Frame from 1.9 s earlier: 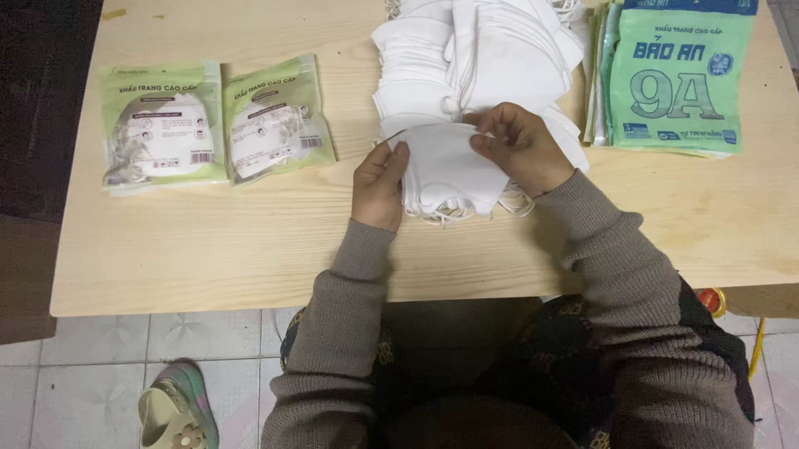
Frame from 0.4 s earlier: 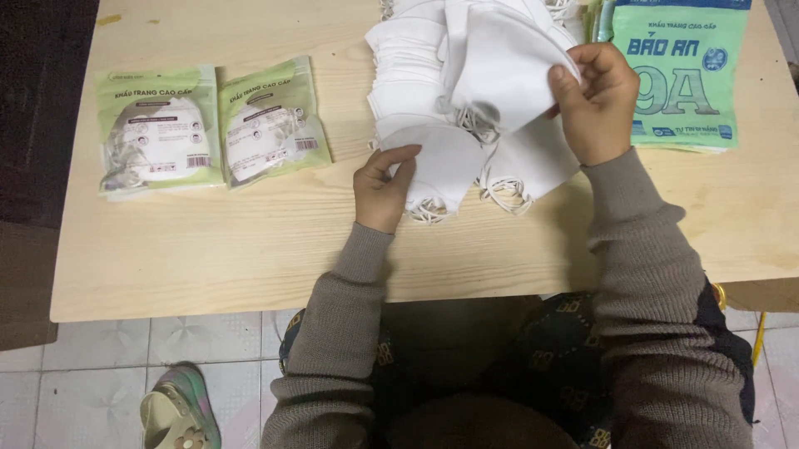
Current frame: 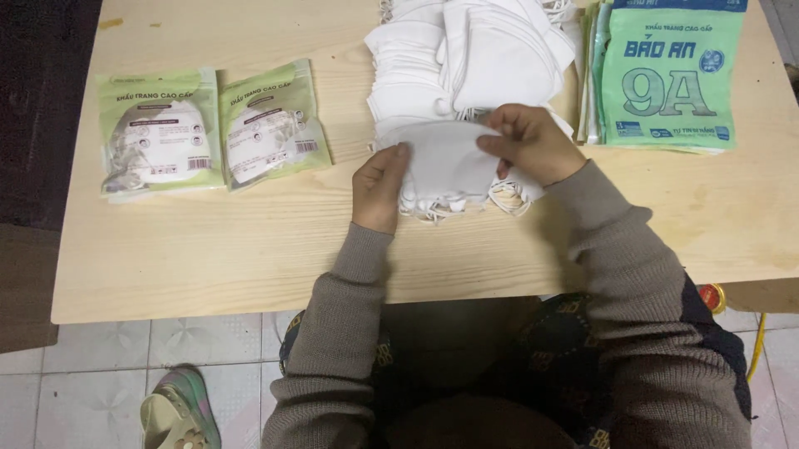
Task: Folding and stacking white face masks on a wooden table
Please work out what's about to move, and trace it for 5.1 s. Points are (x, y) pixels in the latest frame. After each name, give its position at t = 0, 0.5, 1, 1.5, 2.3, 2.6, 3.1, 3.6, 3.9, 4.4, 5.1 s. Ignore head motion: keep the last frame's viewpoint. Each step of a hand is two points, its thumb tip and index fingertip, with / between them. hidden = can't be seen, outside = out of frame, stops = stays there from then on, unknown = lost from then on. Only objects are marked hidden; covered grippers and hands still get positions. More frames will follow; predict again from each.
small stack of white face masks: (434, 175) (447, 168) (441, 162) (435, 169) (438, 159) (442, 158) (438, 158) (437, 163) (443, 161) (341, 123) (346, 138)
white face mask: (507, 65) (504, 70) (499, 81) (450, 156) (440, 154) (444, 153) (441, 154) hidden hidden hidden hidden
white face mask: hidden hidden hidden (504, 63) (504, 63) (503, 64) (525, 56) (453, 153) (447, 158) (342, 123) (346, 138)
left hand: (404, 144)/(413, 145) (412, 151)/(400, 180) (407, 145)/(408, 163) (396, 142)/(406, 137) (401, 148)/(403, 133) (404, 149)/(408, 132) (396, 146)/(409, 151) (391, 152)/(398, 143) (398, 152)/(404, 147) (284, 132)/(287, 119) (296, 146)/(298, 135)
right hand: (481, 143)/(483, 132) (523, 104)/(545, 77) (543, 73)/(552, 81) (480, 129)/(490, 121) (519, 93)/(542, 63) (528, 94)/(550, 67) (567, 48)/(577, 57) (483, 129)/(489, 121) (470, 134)/(477, 129) (450, 143)/(465, 123) (440, 174)/(438, 160)

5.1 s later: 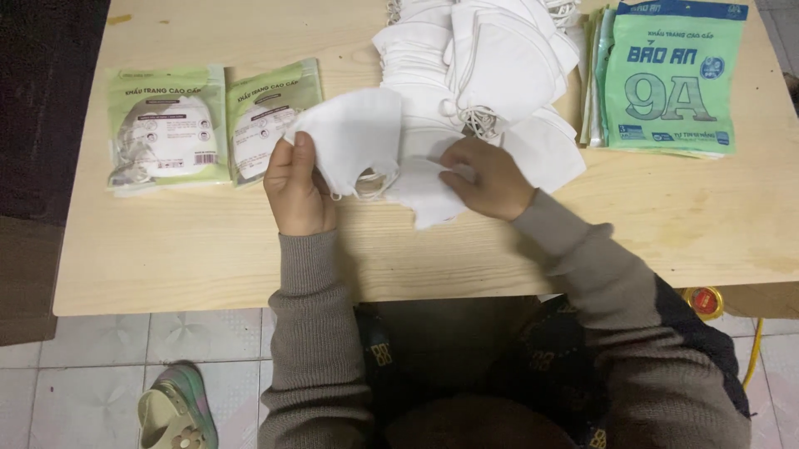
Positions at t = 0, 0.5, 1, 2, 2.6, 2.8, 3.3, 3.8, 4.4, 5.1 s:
small stack of white face masks: (352, 137) (428, 201) (436, 209) (363, 168) (364, 169) (351, 172) (405, 205) (417, 206) (411, 201) (439, 194)
white face mask: (427, 190) (448, 211) (443, 209) (365, 168) (365, 169) (354, 172) hidden hidden hidden hidden
white face mask: hidden hidden hidden (434, 166) (434, 168) (432, 164) (420, 200) (419, 205) (413, 201) (441, 194)
left hand: (302, 144)/(304, 133) (401, 181)/(407, 165) (401, 184)/(417, 171) (316, 157)/(319, 144) (316, 160)/(317, 149) (307, 161)/(308, 148) (367, 184)/(374, 171) (388, 186)/(384, 168) (368, 188)/(377, 166) (404, 177)/(410, 162)
right hand: (444, 175)/(442, 161) (462, 193)/(454, 182) (451, 182)/(446, 175) (455, 162)/(459, 136) (454, 165)/(458, 156) (459, 157)/(463, 141) (446, 191)/(439, 161) (429, 202)/(427, 175) (521, 104)/(540, 70) (533, 89)/(546, 87)

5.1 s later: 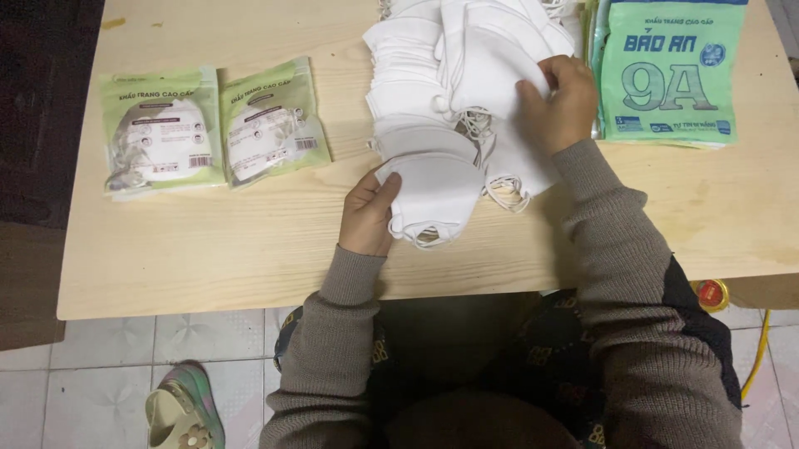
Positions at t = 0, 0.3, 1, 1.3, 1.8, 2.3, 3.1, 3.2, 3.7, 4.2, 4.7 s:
white face mask: (497, 72) (513, 70) (437, 184) (433, 183) (435, 183) hidden hidden hidden hidden hidden hidden
white face mask: hidden hidden (501, 61) (501, 61) (496, 66) (455, 135) (429, 178) (431, 178) (436, 183) (436, 183) hidden
white face mask: hidden hidden hidden hidden hidden hidden (501, 49) (501, 49) (500, 54) (526, 54) (443, 154)
right hand: (527, 83)/(540, 81) (560, 57)/(556, 55) (465, 156)/(463, 155) (492, 110)/(490, 103) (521, 89)/(534, 88) (470, 140)/(473, 125) (465, 148)/(465, 133) (504, 96)/(501, 87) (528, 73)/(549, 35) (580, 45)/(593, 40) (490, 141)/(494, 126)

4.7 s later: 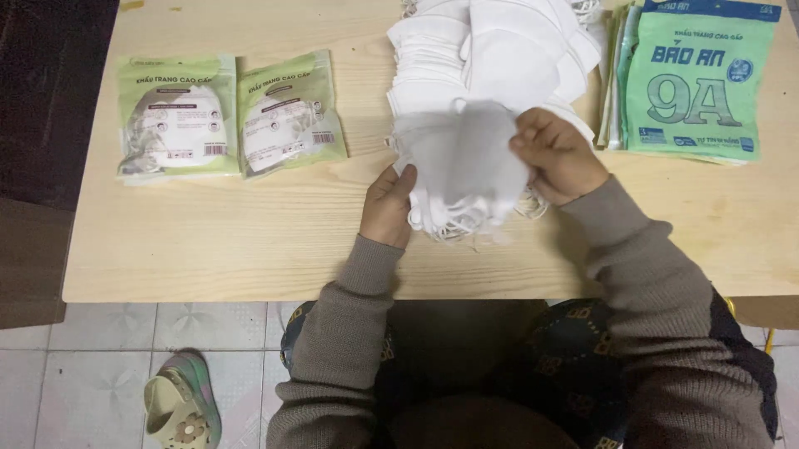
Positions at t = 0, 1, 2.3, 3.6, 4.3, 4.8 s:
small stack of white face masks: (449, 197) (451, 188) (458, 183) (432, 163) (330, 169) (371, 167)
overlapping row of white face masks: (426, 95) (426, 95) (426, 95) (426, 95) (436, 132) (448, 106)
white face mask: (464, 156) (456, 178) (460, 183) hidden hidden hidden
white face mask: (512, 69) (512, 69) (512, 69) (434, 163) (330, 169) (371, 166)
left hand: (411, 162)/(418, 154) (404, 168)/(416, 166) (423, 163)/(423, 141) (376, 148)/(368, 124) (277, 194)/(279, 191) (318, 176)/(322, 172)
right hand: (513, 145)/(517, 130) (483, 161)/(488, 155) (521, 88)/(550, 48) (498, 136)/(498, 123) (439, 183)/(450, 116) (464, 155)/(482, 81)

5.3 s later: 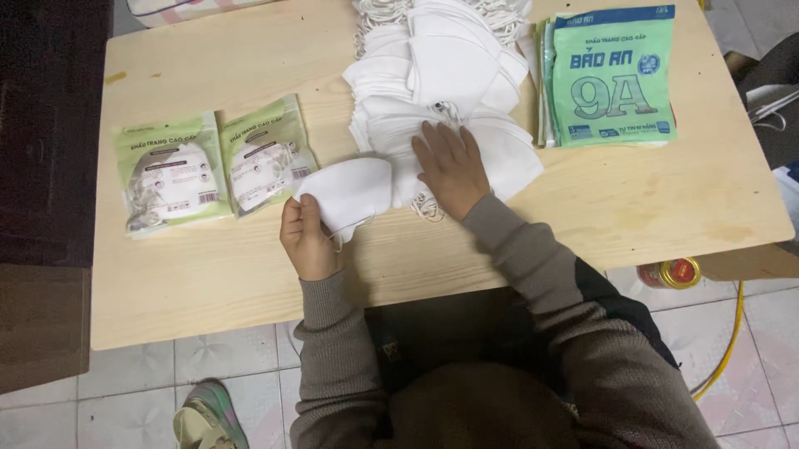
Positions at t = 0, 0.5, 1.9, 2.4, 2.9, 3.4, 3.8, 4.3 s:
small stack of white face masks: (347, 192) (343, 196) (375, 213) (372, 216) (381, 221) (394, 223) (364, 215) (349, 211)
white face mask: hidden (417, 177) (377, 214) hidden hidden hidden hidden hidden
white face mask: hidden hidden (415, 182) (413, 218) (399, 223) (398, 223) (365, 216) (350, 212)
left hand: (304, 203)/(311, 197) (320, 208)/(323, 192) (339, 211)/(345, 197) (343, 212)/(349, 198) (343, 213)/(351, 201) (359, 208)/(361, 189) (338, 213)/(336, 195) (320, 213)/(317, 196)
right hand: (419, 172)/(412, 138) (443, 164)/(437, 155) (428, 165)/(435, 167) (421, 187)/(422, 178) (409, 191)/(410, 188) (408, 189)/(411, 190) (429, 170)/(435, 151) (442, 169)/(449, 157)

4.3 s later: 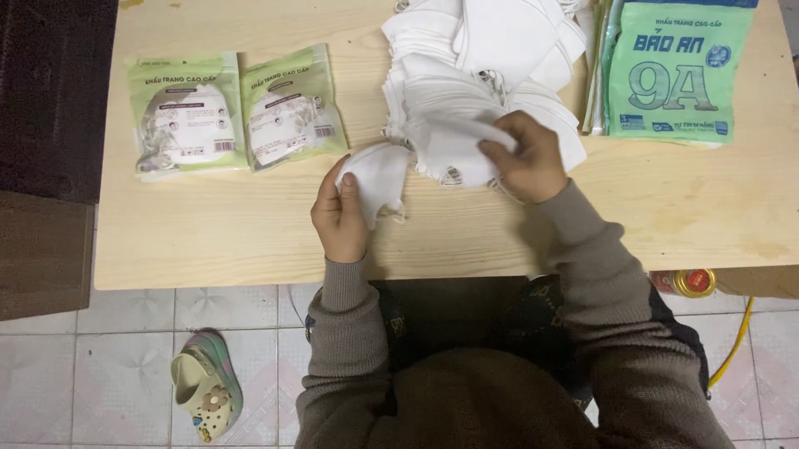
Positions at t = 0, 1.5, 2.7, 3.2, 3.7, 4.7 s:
small stack of white face masks: (376, 178) (406, 192) (417, 196) (414, 197) (413, 195) (421, 194)
white face mask: (459, 147) (408, 192) hidden hidden hidden hidden
white face mask: hidden (445, 135) (427, 199) (415, 197) (414, 195) hidden
white face mask: hidden hidden hidden (446, 143) (466, 141) (423, 190)
left hand: (346, 177)/(344, 158) (366, 175)/(370, 159) (380, 177)/(383, 159) (375, 177)/(366, 152) (385, 186)/(393, 173) (371, 179)/(383, 177)
right hand: (481, 145)/(490, 133) (474, 134)/(482, 134) (441, 175)/(449, 165) (469, 142)/(476, 122) (493, 124)/(503, 109) (447, 161)/(452, 156)

